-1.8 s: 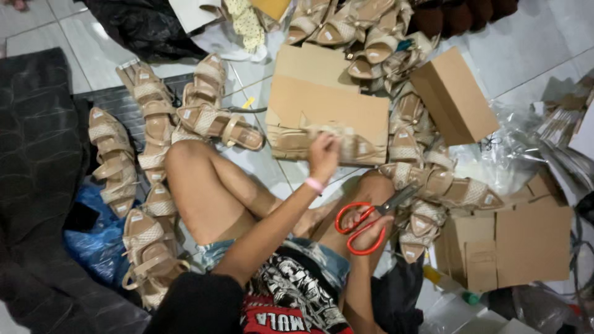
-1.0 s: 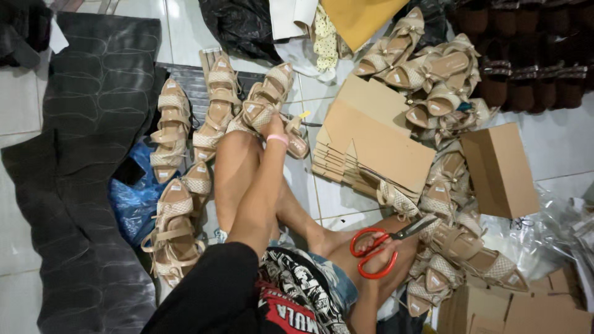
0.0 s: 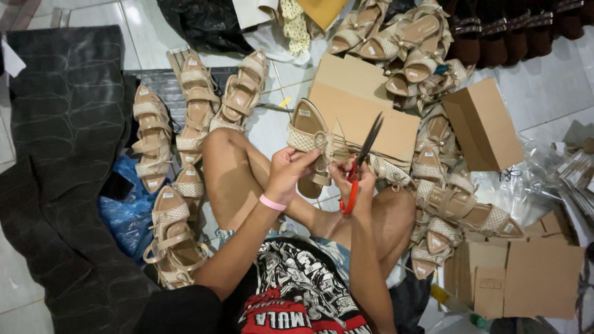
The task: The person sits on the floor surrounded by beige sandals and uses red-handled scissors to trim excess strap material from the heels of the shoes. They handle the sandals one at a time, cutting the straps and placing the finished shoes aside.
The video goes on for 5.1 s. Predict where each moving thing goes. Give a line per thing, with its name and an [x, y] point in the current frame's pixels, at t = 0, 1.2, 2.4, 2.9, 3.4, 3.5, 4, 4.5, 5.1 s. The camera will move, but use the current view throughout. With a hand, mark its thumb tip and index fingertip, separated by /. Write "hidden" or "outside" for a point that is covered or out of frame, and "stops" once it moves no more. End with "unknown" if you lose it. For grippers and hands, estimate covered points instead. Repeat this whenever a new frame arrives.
red-handled scissors: [357, 169] [343, 159] [331, 203] [327, 207] [326, 208] [326, 208] [324, 208] [328, 214] [325, 220]
beige woven sandal: [308, 144] [298, 148] [297, 148] [298, 148] [299, 149] [299, 149] [298, 149] [295, 150] [293, 144]
left hand: [313, 153]/[315, 150] [312, 163]/[309, 153] [308, 157]/[304, 156] [309, 161]/[307, 155] [312, 162]/[309, 157] [311, 163]/[309, 157] [311, 163]/[309, 156] [305, 160]/[302, 158] [303, 158]/[301, 155]
right hand: [331, 167]/[346, 169] [322, 158]/[333, 161] [329, 206]/[326, 208] [322, 204]/[321, 210] [324, 208]/[319, 212] [323, 209]/[320, 211] [321, 209]/[319, 211] [328, 218]/[319, 224] [325, 229]/[324, 229]

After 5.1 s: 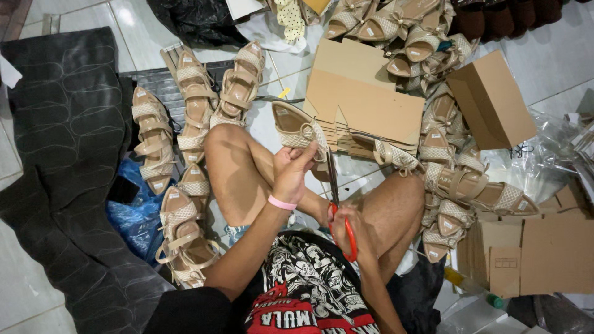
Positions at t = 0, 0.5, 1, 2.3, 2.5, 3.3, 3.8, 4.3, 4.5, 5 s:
right hand: [339, 218]/[338, 217] [334, 214]/[334, 222] [332, 214]/[333, 223] [329, 212]/[328, 218] [329, 212]/[327, 218] [329, 215]/[326, 220] [328, 213]/[326, 217] [329, 211]/[327, 215] [329, 211]/[327, 215] [328, 214]/[327, 221]

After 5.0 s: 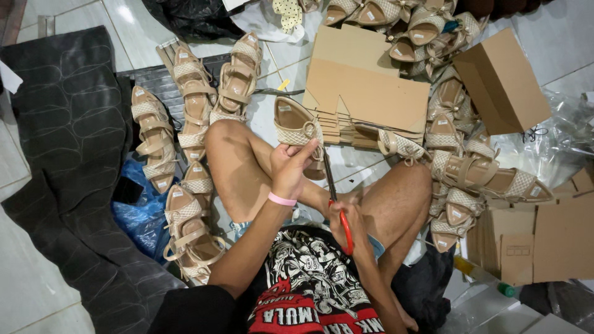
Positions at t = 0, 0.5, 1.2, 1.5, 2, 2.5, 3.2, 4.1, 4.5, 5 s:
red-handled scissors: [336, 203] [341, 202] [341, 202] [351, 202] [369, 136] [363, 138] [421, 142] [379, 150] [380, 149] [459, 204]
beige woven sandal: [394, 143] [394, 143] [394, 143] [394, 143] [394, 143] [394, 143] [394, 143] [345, 141] [346, 142] [454, 170]
beige woven sandal: [299, 129] [307, 133] [307, 132] [306, 132] [321, 131] [316, 135] [312, 103] [315, 97] [316, 98] [469, 121]
left hand: [314, 141]/[308, 141] [325, 149]/[320, 144] [326, 148]/[320, 146] [322, 143]/[317, 143] [333, 138]/[332, 139] [329, 140]/[329, 139] [322, 90]/[318, 86] [320, 104]/[314, 93] [346, 107]/[325, 90] [466, 138]/[463, 125]
right hand: [334, 205]/[334, 212] [335, 211]/[335, 214] [344, 206]/[336, 214] [343, 205]/[343, 214] [341, 134]/[350, 134] [338, 138]/[344, 140] [415, 154]/[424, 140] [358, 150]/[370, 142] [365, 145]/[375, 142] [461, 193]/[471, 192]

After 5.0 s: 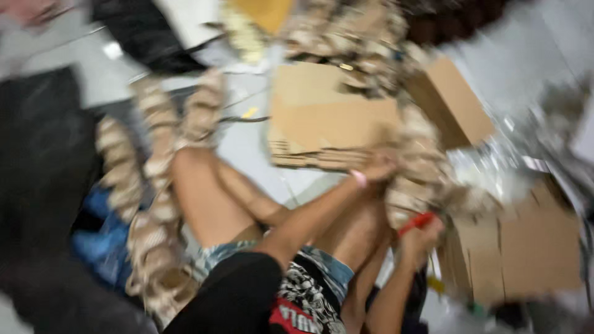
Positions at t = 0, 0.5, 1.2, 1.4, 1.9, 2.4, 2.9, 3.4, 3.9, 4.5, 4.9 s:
red-handled scissors: [418, 223] [400, 224] [292, 193] [276, 175] [240, 175] [279, 185] [287, 179] [293, 185] [298, 204] [298, 215] [320, 212]
beige woven sandal: [148, 246] [148, 246] [148, 246] [148, 246] [145, 246] [154, 229] [155, 223] [114, 269] [254, 221] [264, 201] [268, 196]
beige woven sandal: [165, 289] [165, 289] [165, 289] [165, 289] [173, 287] [168, 286] [146, 297] [118, 312] [211, 226] [206, 207] [206, 207]
left hand: [409, 160]/[407, 149] [172, 155]/[160, 148] [135, 146]/[116, 141] [129, 228]/[116, 229] [173, 264]/[127, 275] [184, 267]/[166, 261] [166, 243]/[142, 244] [142, 255]/[126, 243] [220, 198]/[241, 190] [261, 191]/[268, 179] [273, 211]/[267, 208]
right hand: [419, 212]/[427, 210] [402, 195]/[404, 198] [278, 193]/[278, 198] [268, 174]/[266, 181] [238, 167]/[244, 184] [281, 173]/[274, 193] [289, 172]/[284, 186] [300, 178]/[287, 191] [279, 218]/[284, 211] [284, 231]/[288, 213] [295, 221]/[303, 215]

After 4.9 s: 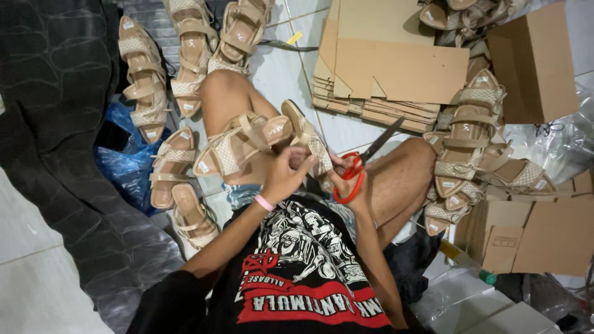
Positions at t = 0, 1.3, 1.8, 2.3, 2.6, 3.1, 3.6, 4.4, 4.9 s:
red-handled scissors: [358, 167] [369, 171] [368, 178] [368, 181] [366, 182] [367, 180] [372, 178] stops
beige woven sandal: [307, 141] [344, 80] [345, 89] [342, 88] [333, 102] [325, 97] [321, 106] stops
left hand: [312, 158]/[305, 153] [358, 126]/[352, 116] [355, 127]/[350, 118] [354, 127]/[347, 113] [353, 117]/[340, 105] [356, 116]/[340, 106] [364, 126]/[348, 112] [364, 125]/[349, 113] [367, 126]/[353, 116]
right hand: [330, 172]/[339, 167] [371, 175]/[361, 184] [362, 179]/[358, 188] [368, 184]/[353, 186] [363, 184]/[355, 183] [363, 179]/[357, 179] [371, 181]/[362, 186] [369, 182]/[365, 183] [369, 187]/[368, 185]

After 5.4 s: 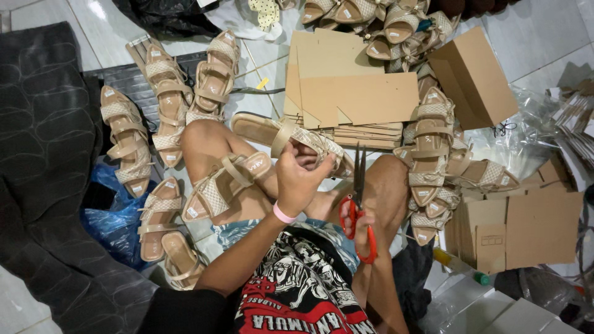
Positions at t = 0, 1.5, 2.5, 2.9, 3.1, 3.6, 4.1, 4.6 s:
red-handled scissors: [357, 208] [316, 154] [309, 184] [321, 191] [324, 198] [326, 197] [326, 200] [335, 203]
beige woven sandal: [291, 141] [335, 96] stops
beige woven sandal: [226, 186] [237, 192] [272, 161] [288, 148] [286, 146] [290, 141] stops
left hand: [333, 157]/[316, 145] [223, 158]/[222, 147] [278, 170]/[253, 155] [293, 165]/[284, 156] [296, 165]/[284, 155] [299, 164]/[288, 151] stops
right hand: [374, 222]/[345, 219] [300, 165]/[305, 162] [274, 199]/[284, 186] [308, 196]/[308, 197] [323, 204]/[317, 202] [325, 202]/[318, 204] [320, 202]/[321, 205] [322, 208]/[322, 205]

